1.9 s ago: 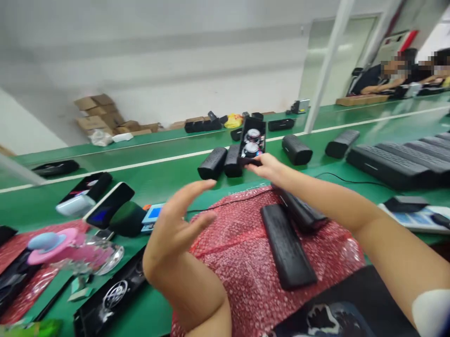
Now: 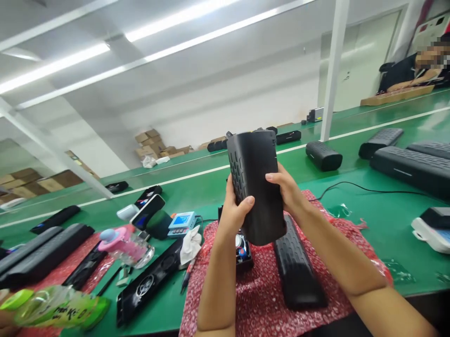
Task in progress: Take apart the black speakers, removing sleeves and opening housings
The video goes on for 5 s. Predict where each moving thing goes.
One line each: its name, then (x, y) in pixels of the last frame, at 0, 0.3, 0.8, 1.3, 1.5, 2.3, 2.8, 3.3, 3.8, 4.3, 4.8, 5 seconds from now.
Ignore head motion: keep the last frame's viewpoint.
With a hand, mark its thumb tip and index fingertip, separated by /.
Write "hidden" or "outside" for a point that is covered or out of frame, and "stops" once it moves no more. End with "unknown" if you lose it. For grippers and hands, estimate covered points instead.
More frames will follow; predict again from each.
closed black speaker with textured shell: (257, 185) (254, 187) (259, 179) (261, 177) (260, 178) (257, 179) (258, 179) (258, 178) (258, 178) (258, 178) (261, 176) (263, 175)
left hand: (254, 195)/(236, 172) (260, 197)/(240, 176) (270, 200)/(247, 173) (281, 217)/(237, 169) (284, 219)/(237, 170) (280, 212)/(237, 170) (281, 211)/(237, 170) (282, 213)/(234, 170) (282, 212)/(234, 170) (282, 216)/(232, 171) (282, 217)/(234, 171) (284, 215)/(240, 170)
right hand: (263, 178)/(260, 165) (252, 184)/(255, 168) (257, 184)/(263, 162) (262, 192)/(268, 162) (263, 192)/(267, 163) (260, 190)/(264, 167) (261, 190)/(264, 165) (261, 192)/(265, 166) (261, 192)/(266, 166) (262, 194)/(267, 167) (263, 194)/(268, 163) (265, 193)/(271, 159)

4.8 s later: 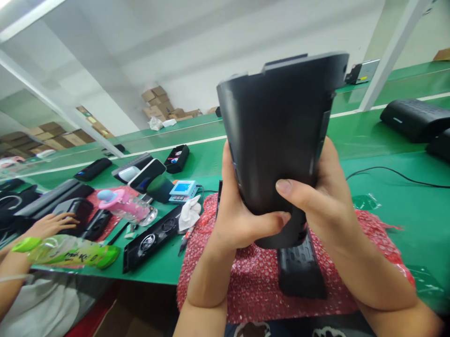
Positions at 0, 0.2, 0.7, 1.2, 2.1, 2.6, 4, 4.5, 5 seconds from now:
closed black speaker with textured shell: (279, 145) (264, 147) (256, 150) (258, 149) (266, 145) hidden (302, 139) stops
open black speaker housing with two drivers: (224, 211) (224, 211) (224, 211) (224, 211) (224, 211) (224, 211) (214, 205) (217, 206) (210, 220)
open black speaker housing with two drivers: (176, 158) (176, 158) (176, 158) (176, 158) (176, 158) (176, 158) (184, 155) (228, 156) (234, 186)
left hand: (301, 217)/(233, 135) (303, 215)/(241, 134) (288, 202)/(230, 137) (285, 196)/(230, 134) (168, 174)/(174, 133) (124, 172)/(121, 161) (229, 187)/(234, 181) (225, 185)/(230, 180) (211, 192)/(216, 186)
right hand: (275, 178)/(292, 124) (278, 177)/(297, 118) (267, 170)/(272, 127) (260, 190)/(270, 124) (275, 158)/(247, 154) unknown

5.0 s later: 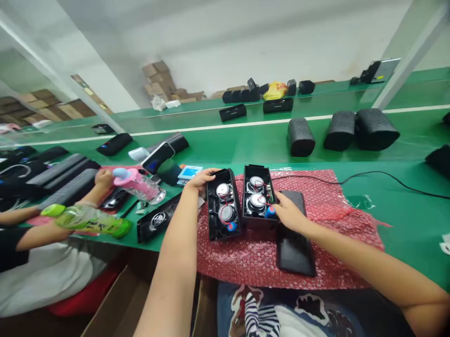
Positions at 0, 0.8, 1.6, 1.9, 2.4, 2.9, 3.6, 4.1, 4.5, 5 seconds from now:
open black speaker housing with two drivers: (223, 204) (220, 207) (217, 206) (220, 206) (218, 206) (205, 214) (208, 211) (210, 210) (213, 210) (217, 211)
open black speaker housing with two drivers: (253, 175) (250, 211) (254, 212) (253, 212) (251, 222) stops
left hand: (220, 179)/(224, 174) (225, 208)/(223, 215) (209, 205)/(210, 211) (215, 205)/(215, 211) (227, 223)/(217, 211) (210, 226)/(200, 213) (214, 227)/(208, 218) (216, 226)/(210, 218) (219, 227)/(212, 218) (225, 234)/(214, 224)

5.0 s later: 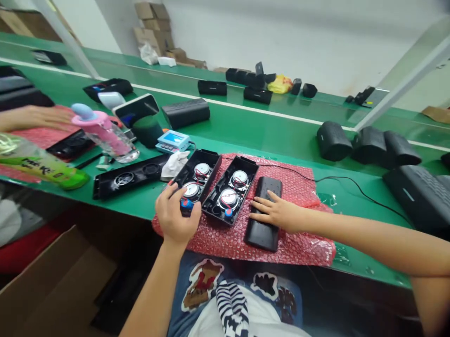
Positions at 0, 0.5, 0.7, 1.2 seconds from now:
black textured speaker cover: (265, 213) (288, 203) (335, 161) (254, 175)
left hand: (198, 203)/(189, 191) (233, 225)/(219, 207) (233, 221)/(224, 204) (232, 221)/(227, 210)
right hand: (283, 223)/(250, 215) (286, 217)/(265, 183) (331, 198)/(314, 133) (264, 186)/(237, 153)

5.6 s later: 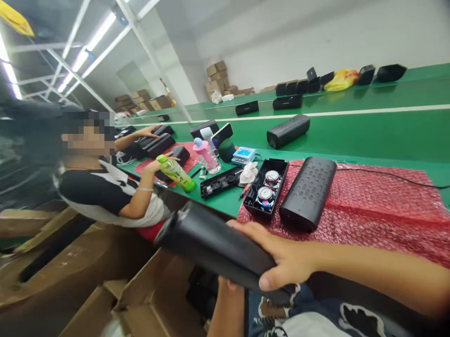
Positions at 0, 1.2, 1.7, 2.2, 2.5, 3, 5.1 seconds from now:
black textured speaker cover: hidden hidden hidden (259, 163) (277, 170) (277, 178) (277, 180)
black textured speaker cover: (218, 245) hidden hidden (403, 202) stops

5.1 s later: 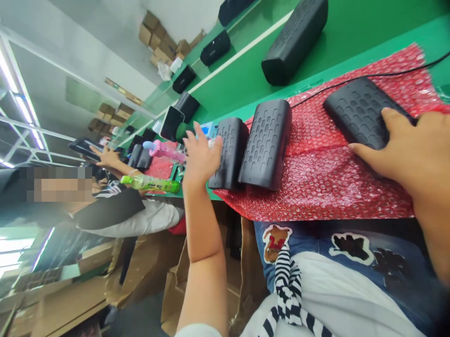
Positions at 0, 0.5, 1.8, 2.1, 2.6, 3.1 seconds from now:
left hand: (218, 137)/(192, 122) (242, 148)/(226, 125) (242, 156)/(219, 128) (236, 156)/(214, 129) (241, 159)/(216, 132) (241, 157)/(217, 131)
right hand: (350, 136)/(390, 111) (352, 136)/(391, 110) (303, 153)/(292, 120) (283, 150)/(253, 136) (287, 153)/(258, 140) (284, 150)/(257, 139)

